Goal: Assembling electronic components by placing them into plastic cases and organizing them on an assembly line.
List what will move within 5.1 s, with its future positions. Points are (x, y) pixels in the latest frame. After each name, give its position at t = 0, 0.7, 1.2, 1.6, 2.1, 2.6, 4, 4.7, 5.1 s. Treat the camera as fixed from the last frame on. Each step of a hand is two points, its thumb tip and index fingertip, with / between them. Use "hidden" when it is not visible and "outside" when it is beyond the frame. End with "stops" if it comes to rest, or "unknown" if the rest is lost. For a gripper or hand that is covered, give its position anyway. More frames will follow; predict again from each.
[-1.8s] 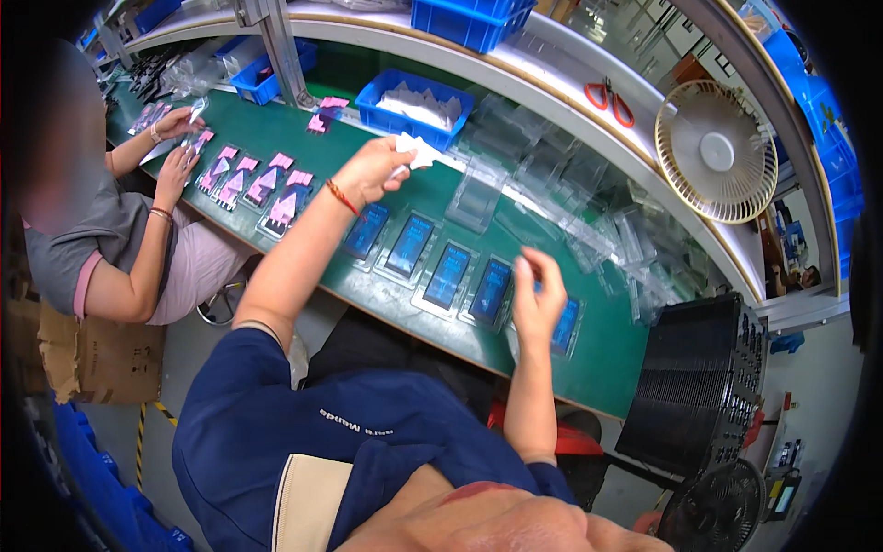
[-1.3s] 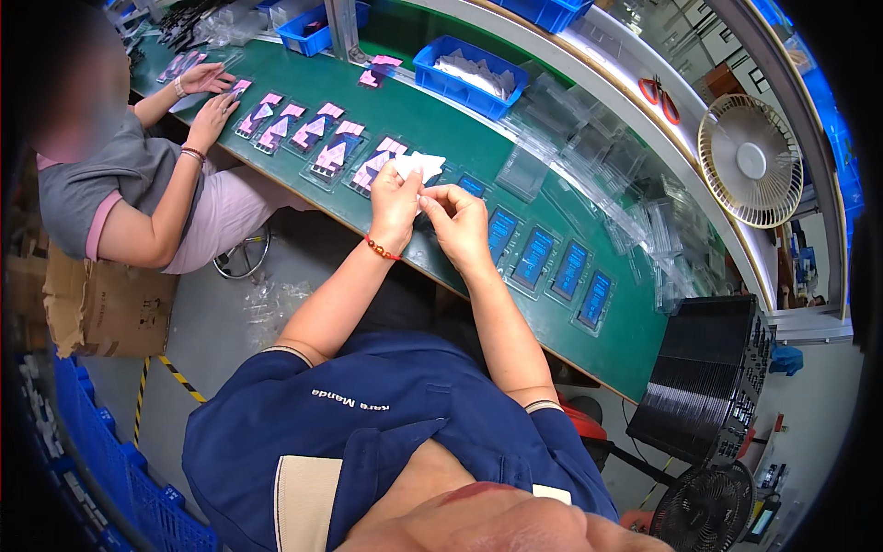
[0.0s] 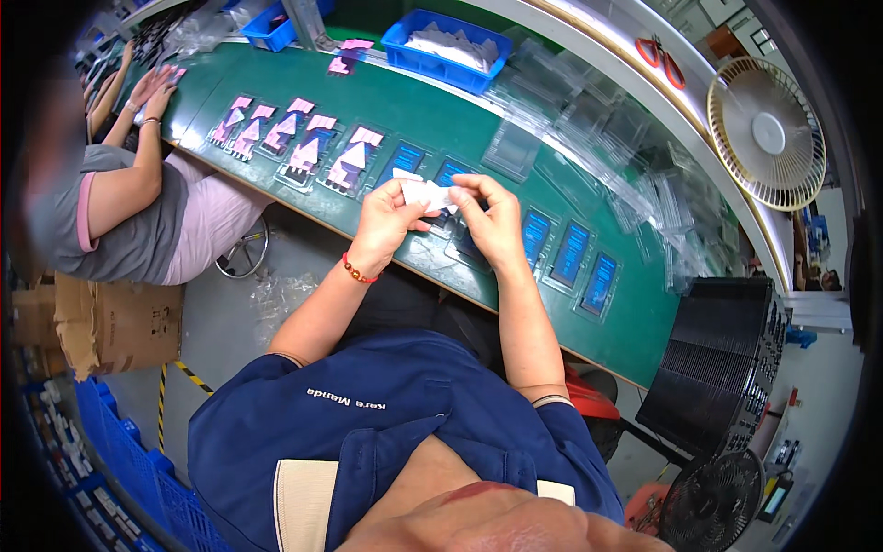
bunch of white triangular pieces: (426, 195) (485, 231) (503, 250) (566, 261) (560, 258) hidden (546, 252) stops
white triangular piece: hidden hidden hidden hidden hidden (553, 235) (577, 278) (583, 274) (583, 274)
pink-tabbed film sheets: (349, 57) (349, 57) (349, 57) (349, 57) (349, 57) (349, 57) (346, 53) (383, 180) (422, 193)
left hand: (426, 198)/(428, 187) (481, 239)/(493, 199) (512, 263)/(519, 207) (468, 72)/(464, 65) (448, 55)/(443, 41) (539, 237)/(545, 231) (352, 56)/(340, 46) (373, 177)/(364, 155) (360, 173)/(341, 134)
right hand: (451, 196)/(455, 184) (513, 226)/(508, 226) (513, 247)/(516, 246) (570, 256)/(585, 249) (566, 256)/(580, 250) (553, 244)/(570, 227) (556, 285)/(583, 273) (420, 161)/(427, 154) (418, 170)/(428, 157)

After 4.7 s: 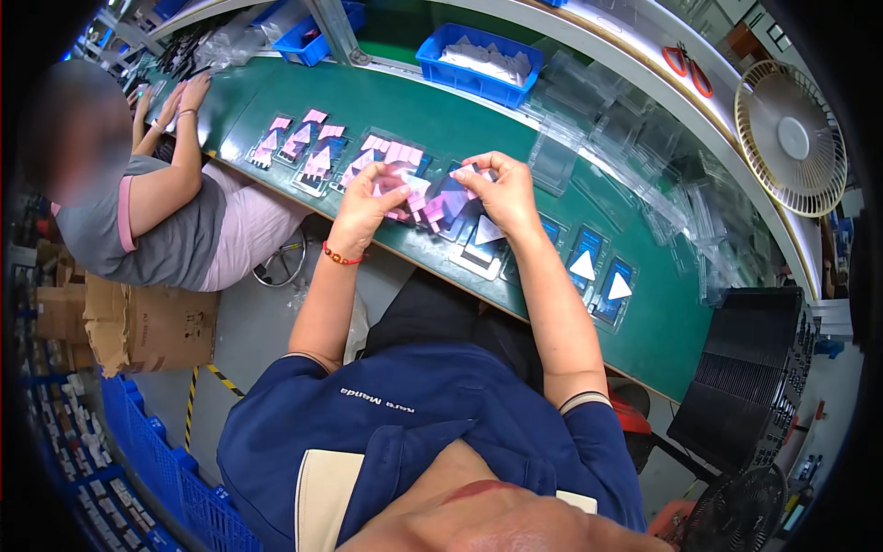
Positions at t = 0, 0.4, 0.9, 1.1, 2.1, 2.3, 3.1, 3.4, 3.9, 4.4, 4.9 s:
phone screen in clear tray: (410, 179) (410, 179) (399, 176) (402, 176) (312, 150) stops
phone screen in clear tray: (453, 197) (453, 197) (453, 197) (453, 197) (446, 200) (448, 199) (442, 196) (442, 196) (389, 164) (351, 147) (350, 147)
phone screen in clear tray: (486, 239) (486, 239) (486, 239) (486, 239) (486, 239) (486, 239) (489, 233) (484, 224) (433, 186) (388, 164) (382, 163)
phone screen in clear tray: (541, 239) (541, 239) (541, 239) (541, 239) (541, 239) (541, 239) (541, 239) (531, 250) (476, 216) (427, 190) (427, 190)
phone screen in clear tray: (582, 264) (582, 264) (582, 264) (582, 264) (582, 264) (582, 264) (582, 264) (575, 262) (526, 232) (477, 204) (477, 204)
phone screen in clear tray: (614, 291) (614, 291) (614, 291) (614, 291) (614, 291) (614, 291) (603, 291) (598, 291) (547, 265) (507, 239) (507, 239)
pink-tabbed film sheets: (421, 193) (458, 206) (465, 208) (467, 209) (475, 208) (487, 217) (493, 216) (483, 209) (427, 175) (385, 155) (382, 158)
left hand: (410, 189)/(401, 168) (398, 186)/(377, 147) (427, 200)/(411, 183) (430, 201)/(415, 178) (455, 225)/(456, 212) (456, 226)/(455, 211) (504, 280)/(504, 239) (497, 264)/(496, 229) (440, 218)/(437, 189) (399, 185)/(389, 155) (390, 180)/(374, 153)
right hand: (456, 174)/(463, 167) (454, 183)/(464, 170) (465, 187)/(476, 178) (467, 189)/(477, 180) (451, 173)/(475, 161) (471, 169)/(494, 162) (564, 256)/(590, 238) (562, 322)/(582, 265) (506, 288)/(531, 237) (467, 263)/(489, 210) (464, 263)/(488, 211)

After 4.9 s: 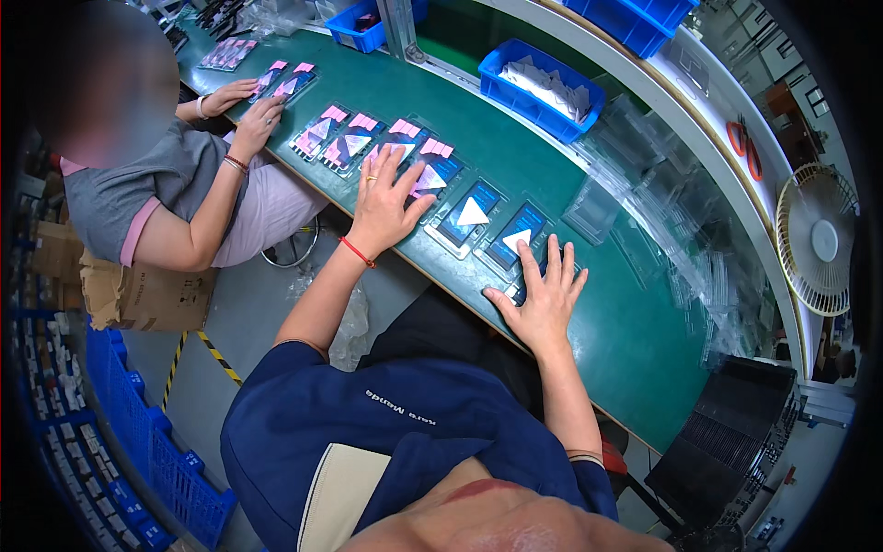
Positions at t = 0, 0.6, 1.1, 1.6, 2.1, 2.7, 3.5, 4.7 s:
stack of pink-tabbed film sheets: hidden hidden hidden hidden hidden (317, 44) (514, 257) (428, 209)
left hand: (429, 193)/(417, 160) (433, 201)/(431, 172) (368, 43)/(366, 34) (350, 27)/(356, 22) (356, 18)/(351, 19) (309, 45)/(305, 48) (503, 254)/(523, 254) (430, 218)/(439, 210)
right hand: (489, 293)/(523, 245) (489, 292)/(523, 246) (489, 296)/(523, 249) (484, 308)/(515, 259) (489, 309)/(521, 260) (503, 295)/(557, 246) (519, 249)/(527, 231) (522, 214)/(535, 202)

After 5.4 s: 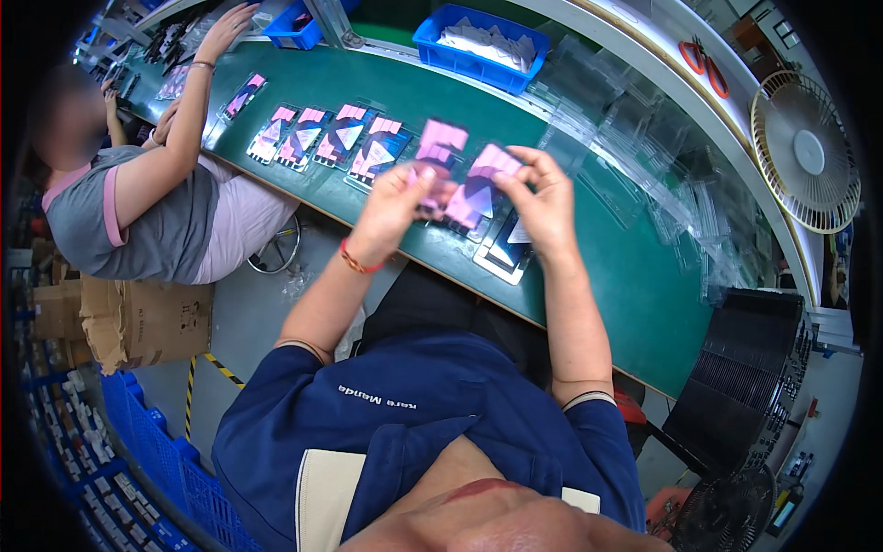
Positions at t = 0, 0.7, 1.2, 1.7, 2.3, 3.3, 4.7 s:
phone screen in clear tray: (302, 138) (302, 138) (302, 138) (283, 119) hidden hidden hidden
phone screen in clear tray: (344, 135) (344, 135) (344, 135) (311, 121) hidden hidden hidden
phone screen in clear tray: (379, 150) (379, 150) (379, 150) (341, 135) hidden hidden hidden
phone screen in clear tray: (423, 179) (423, 179) (423, 179) (377, 158) hidden hidden hidden
phone screen in clear tray: (474, 195) (474, 195) (469, 193) (430, 173) (376, 129) (370, 137) (370, 137)
phone screen in clear tray: (509, 243) (515, 234) (509, 226) (468, 206) (411, 158) stops
stack of pink-tabbed film sheets: (437, 166) (391, 69) stops
black plastic tray: hidden hidden hidden hidden hidden (793, 424) (609, 447)
left hand: (432, 169)/(446, 178) (381, 68)/(365, 49) (312, 145)/(271, 139) (260, 110)/(234, 119) (339, 122)/(321, 103) (594, 230)/(593, 227) (581, 237)/(581, 235)
right hand: (495, 176)/(505, 152) (509, 246)/(536, 198) (476, 278)/(480, 215) (437, 252)/(442, 191) (402, 205)/(419, 139) (749, 480)/(765, 474) (603, 406)/(604, 411)

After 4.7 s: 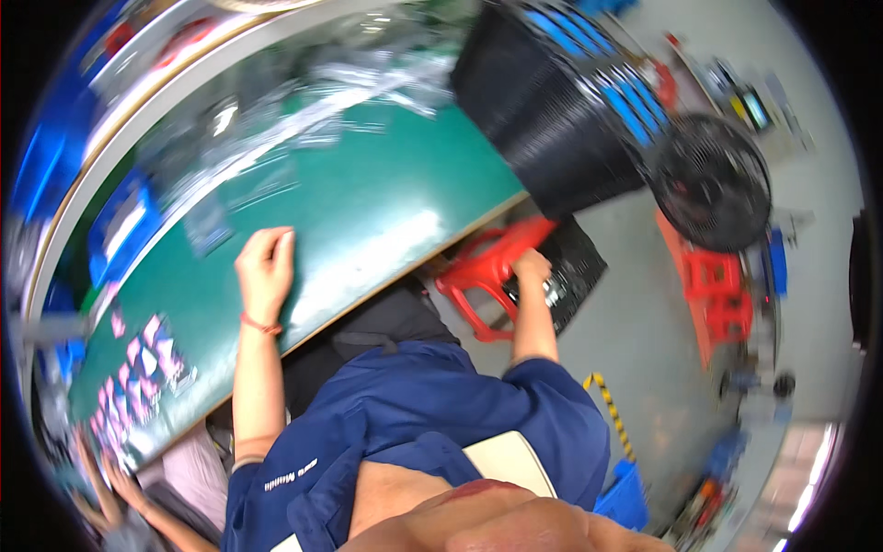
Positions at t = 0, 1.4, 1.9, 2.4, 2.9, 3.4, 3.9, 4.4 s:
stack of clear plastic trays: (207, 224) (230, 211) (256, 270) (270, 249) (254, 260) (252, 251) (266, 274) (253, 271)
clear plastic tray: hidden (328, 180) (363, 191) stops
clear plastic tray: hidden hidden hidden (273, 223) (336, 203) (369, 197) stops
clear plastic tray: hidden hidden hidden hidden (202, 279) (226, 301) (220, 284) (220, 284)
clear plastic tray: hidden hidden hidden hidden hidden hidden (300, 230) (328, 223)
left hand: (286, 234)/(286, 232) (252, 233)/(231, 220) (222, 277)/(231, 268) (254, 256)/(246, 253) (197, 280)/(205, 282) (223, 286)/(214, 279) (244, 268)/(245, 269) (288, 291)/(284, 276)
right hand: (517, 260)/(525, 260) (346, 195)/(323, 174) (280, 248)/(239, 233) (274, 269)/(279, 198) (308, 240)/(329, 183) (263, 272)/(266, 213) (276, 229)/(290, 179) (337, 114)/(329, 108)

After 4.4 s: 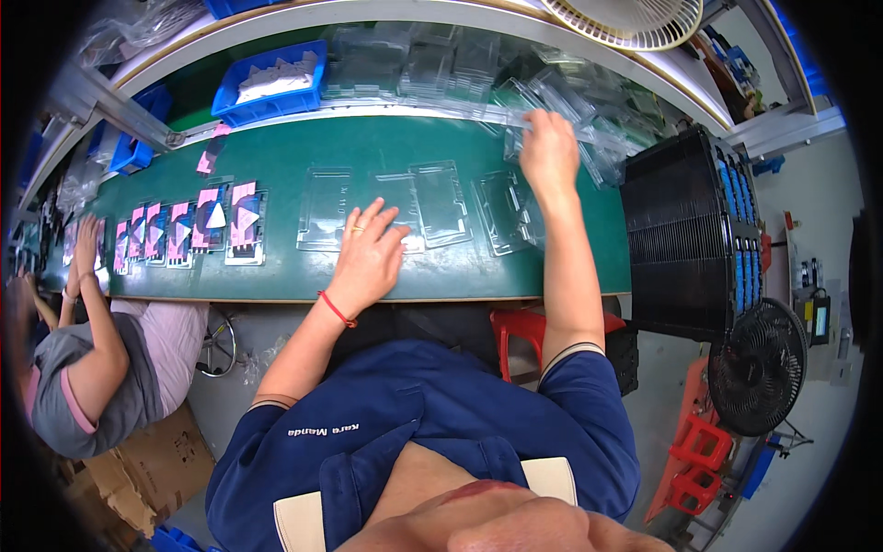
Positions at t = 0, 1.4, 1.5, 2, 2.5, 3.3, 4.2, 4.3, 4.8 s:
stack of clear plastic trays: (397, 211) (451, 203) stops
bunch of blue phone screens: hidden (746, 277) (746, 277) (733, 269) (737, 270) (740, 262) (737, 188) (739, 189) (730, 179)
left hand: (400, 246)/(405, 231) (437, 234)/(436, 209) (391, 220)/(386, 193) (348, 227)/(347, 215) (344, 230)/(346, 222) stops
right hand: (532, 130)/(529, 121) (530, 220)/(556, 192) (539, 231)/(570, 196) (750, 254)/(756, 257) (736, 252)/(745, 265) (728, 259)/(740, 261) (723, 174)/(746, 179) (725, 176)/(746, 181) (709, 168)/(738, 174)

